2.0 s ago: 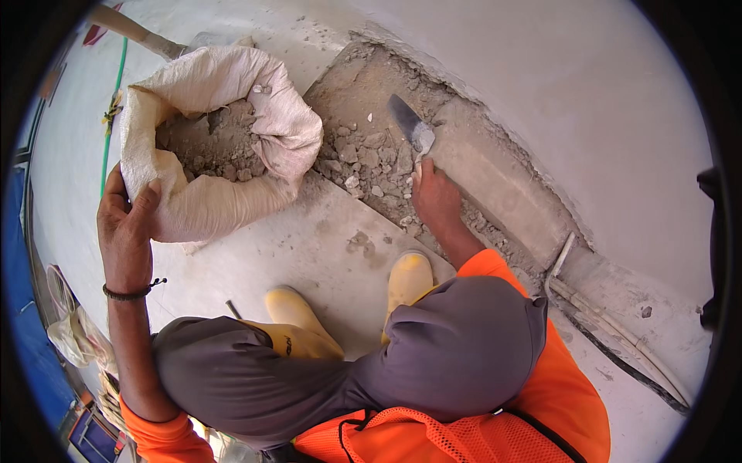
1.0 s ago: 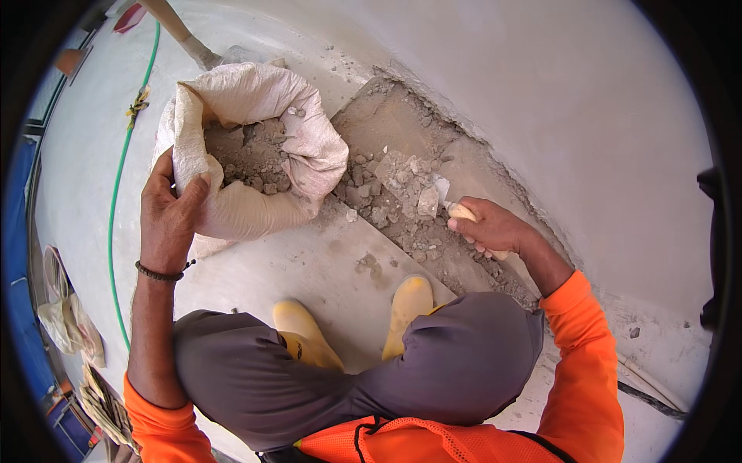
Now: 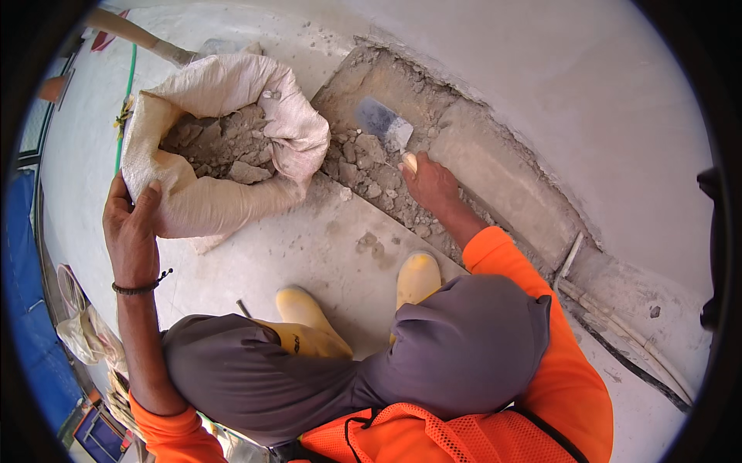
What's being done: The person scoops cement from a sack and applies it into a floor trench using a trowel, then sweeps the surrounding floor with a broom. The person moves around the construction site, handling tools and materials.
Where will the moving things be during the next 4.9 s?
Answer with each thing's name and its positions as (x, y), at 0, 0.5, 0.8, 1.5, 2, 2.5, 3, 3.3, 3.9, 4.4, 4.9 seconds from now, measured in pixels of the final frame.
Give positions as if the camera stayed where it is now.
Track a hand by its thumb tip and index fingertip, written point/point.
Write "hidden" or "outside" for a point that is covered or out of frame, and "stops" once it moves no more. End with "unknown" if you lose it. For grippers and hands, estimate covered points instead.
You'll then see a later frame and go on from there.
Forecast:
steel trowel with wooden handle: (394, 133) (386, 168) (376, 168) (425, 155) (372, 91) (349, 153) (382, 176) (425, 173) (356, 69) outside (440, 78)
white woven sack of rubble: (221, 147) (224, 145) (226, 145) (228, 146) (223, 147) (215, 149) (218, 148) (229, 146) (222, 146) (152, 146) (218, 148)
left hand: (151, 182)/(145, 160) (155, 177)/(149, 157) (160, 175)/(153, 150) (177, 171)/(163, 143) (151, 196)/(146, 172) (116, 197)/(115, 176) (131, 191)/(128, 167) (165, 180)/(150, 152) (152, 187)/(145, 156) (29, 206)/(41, 185) (112, 214)/(111, 184)
right hand: (404, 173)/(420, 169) (402, 200)/(413, 194) (401, 201)/(410, 194) (454, 182)/(465, 180) (399, 147)/(409, 129) (365, 181)/(374, 171) (402, 202)/(408, 198) (457, 198)/(460, 202) (363, 141)/(384, 124) (191, 14)/outside (433, 144)/(451, 127)

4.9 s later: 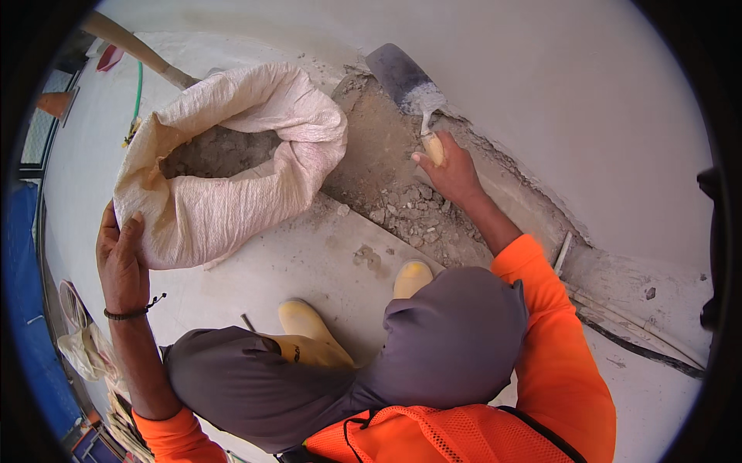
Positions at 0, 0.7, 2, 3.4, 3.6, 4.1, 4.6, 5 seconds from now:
steel trowel with wooden handle: (420, 100) (439, 232) (365, 250) (440, 237) (436, 226) (436, 203) (469, 226) (441, 226)
left hand: (133, 212)/(131, 189) (176, 181)/(154, 127) (237, 225)/(255, 169) (239, 217)/(254, 162) (241, 226)/(250, 172) (241, 226)/(252, 171) (242, 227)/(246, 173) (234, 231)/(238, 177)
right hand: (417, 159)/(433, 142) (448, 269)/(460, 257) (381, 269)/(391, 254) (438, 271)/(452, 272) (436, 258)/(451, 254) (428, 236)/(441, 236) (459, 254)/(471, 251) (445, 259)/(456, 253)

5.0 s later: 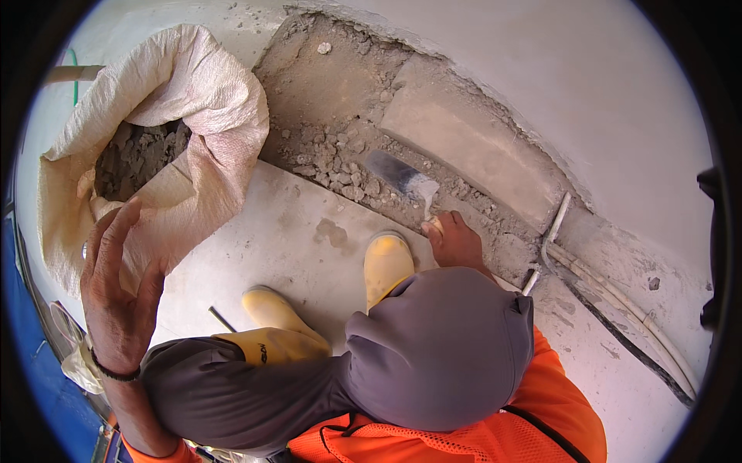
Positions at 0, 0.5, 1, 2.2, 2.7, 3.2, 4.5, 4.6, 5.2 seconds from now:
steel trowel with wooden handle: (417, 186) (368, 157) (339, 161) (118, 182) (376, 77) (353, 51) (370, 128) (367, 123) (123, 177)
white woven sack of rubble: (150, 155) (150, 155) (150, 155) (144, 170) (144, 167) (144, 166) (146, 165) (147, 164) (140, 168)
left hand: (153, 263)/(136, 202) (146, 262)/(136, 190) (138, 239)/(141, 209) (104, 234)/(69, 191) (85, 240)/(54, 210) (86, 246)/(58, 214) (98, 233)/(62, 193) (99, 233)/(62, 192) (103, 227)/(64, 186)
right hand: (424, 226)/(437, 217) (387, 185)/(400, 179) (352, 176)/(368, 180) (137, 207)/(173, 176) (388, 119)/(405, 108) (368, 103)/(371, 80) (396, 150)/(420, 160) (400, 143)/(424, 154) (136, 209)/(179, 192)

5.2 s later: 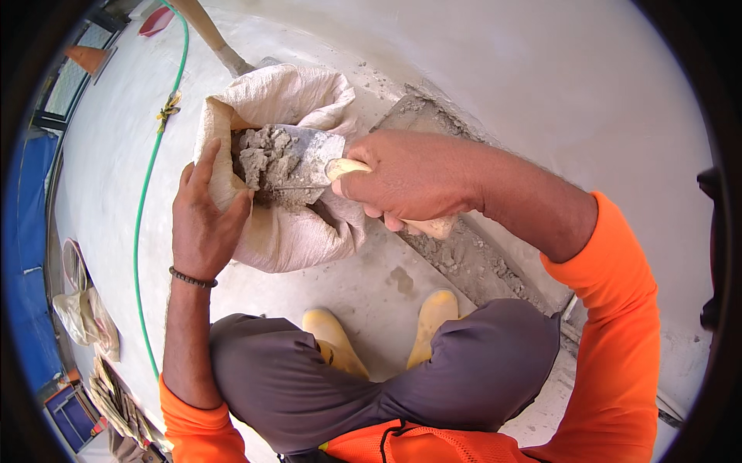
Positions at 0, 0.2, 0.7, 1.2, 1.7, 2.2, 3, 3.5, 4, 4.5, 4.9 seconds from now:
steel trowel with wooden handle: (321, 166) (292, 147) (461, 208) (437, 202) (393, 193) (382, 195) (434, 217) (449, 238) (483, 257) (459, 249) (431, 237)
white woven sack of rubble: (282, 166) (285, 166) (279, 169) (274, 170) (266, 171) (244, 170) (255, 168) (264, 169) stops
left hand: (241, 193)/(220, 135) (242, 189)/(222, 133) (223, 190)/(211, 140) (220, 187)/(210, 138) (210, 190)/(199, 145) (160, 180)/(145, 147) (171, 185)/(158, 150) (186, 186)/(175, 149) (188, 188)/(179, 147) (193, 184)/(183, 145) (192, 192)/(179, 153)
right hand: (335, 194)/(358, 200) (348, 176)/(355, 160) (469, 242)/(474, 224) (437, 248)/(443, 231) (418, 225)/(416, 211) (396, 220)/(399, 212) (473, 246)/(466, 232) (459, 271)/(465, 257) (480, 293)/(488, 286) (465, 273)/(473, 268) (445, 257)/(450, 252)

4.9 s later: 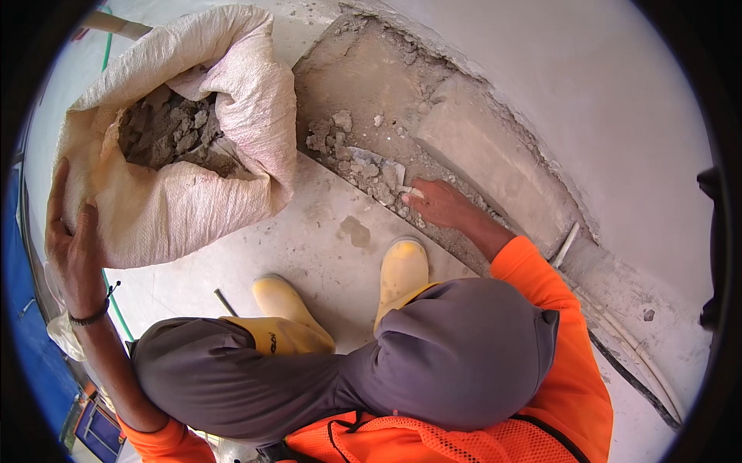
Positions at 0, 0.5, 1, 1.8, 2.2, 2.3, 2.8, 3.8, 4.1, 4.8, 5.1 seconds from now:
steel trowel with wooden handle: (390, 175) (387, 126) (387, 39) (393, 118) (467, 194) (463, 230) (387, 169) (348, 140) (372, 164) (200, 85) (420, 77)
white woven sack of rubble: (177, 139) (189, 128) stops
left hand: (87, 199)/(70, 164) (108, 188)/(84, 141) (110, 201)/(87, 156) (248, 225)/(248, 114) (227, 291)/(208, 200) (228, 279)/(210, 189) (241, 260)/(217, 172) (219, 252)/(205, 165) (200, 240)/(176, 162) (133, 202)/(87, 151) (127, 217)/(85, 165)
right hand: (408, 198)/(416, 191) (436, 165)/(457, 161) (397, 110)/(406, 88) (391, 177)/(395, 158) (468, 235)/(473, 221) (473, 258)/(476, 243) (410, 215)/(413, 196) (364, 163)/(371, 159) (389, 182)/(394, 175) (256, 102)/(278, 73) (436, 154)/(446, 130)

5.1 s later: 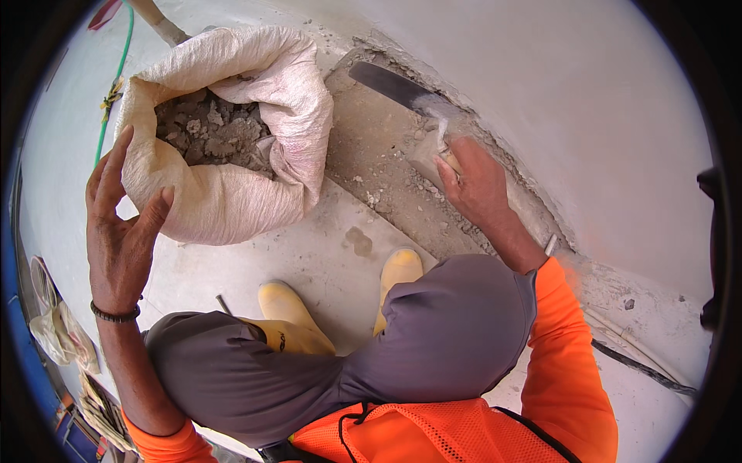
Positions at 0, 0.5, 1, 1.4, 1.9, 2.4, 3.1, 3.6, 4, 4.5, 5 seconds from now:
steel trowel with wooden handle: (424, 106) (415, 213) (391, 166) (400, 193) (404, 205) (386, 121) (424, 107) (415, 116) (409, 119) (359, 67) (358, 77)
left hand: (168, 191)/(136, 131) (172, 176)/(146, 120) (171, 173)/(142, 124) (167, 173)/(140, 124) (169, 181)/(140, 136) (180, 183)/(152, 125) (186, 186)/(162, 131) (190, 182)/(164, 129) (189, 183)/(163, 134) (182, 194)/(156, 142) (183, 190)/(158, 142)
right hand: (435, 169)/(443, 149) (428, 247)/(434, 236) (403, 195)/(410, 191) (413, 217)/(419, 210) (412, 225)/(414, 226) (404, 151)/(403, 162) (421, 154)/(427, 140) (423, 156)/(427, 141) (414, 146)/(419, 135) (377, 112)/(380, 93) (386, 122)/(383, 95)

